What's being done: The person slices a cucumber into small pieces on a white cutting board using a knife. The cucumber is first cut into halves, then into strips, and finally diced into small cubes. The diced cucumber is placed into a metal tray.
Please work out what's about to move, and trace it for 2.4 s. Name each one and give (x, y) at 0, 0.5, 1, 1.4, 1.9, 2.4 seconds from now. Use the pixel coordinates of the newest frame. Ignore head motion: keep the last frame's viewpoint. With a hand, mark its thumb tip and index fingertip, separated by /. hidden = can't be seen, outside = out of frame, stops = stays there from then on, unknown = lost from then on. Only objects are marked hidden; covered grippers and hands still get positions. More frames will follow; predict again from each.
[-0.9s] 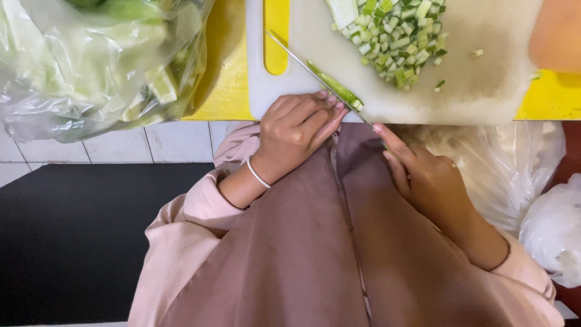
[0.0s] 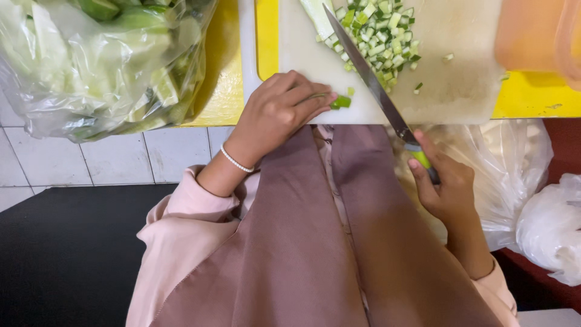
kitchen knife with green handle: (381, 95) (357, 111) (346, 93) (327, 82) (314, 82) (303, 78)
bunch of cucumber strips: (337, 102) (327, 89) (324, 88) (319, 92) (312, 96) (311, 97)
left hand: (331, 105)/(333, 96) (323, 96)/(313, 107) (320, 95)/(311, 107) (319, 97)/(311, 106) (310, 100)/(307, 106) (309, 105)/(304, 109)
right hand: (414, 161)/(418, 135) (391, 168)/(389, 141) (381, 155)/(375, 126) (362, 139)/(352, 110) (351, 139)/(338, 110) (342, 135)/(331, 107)

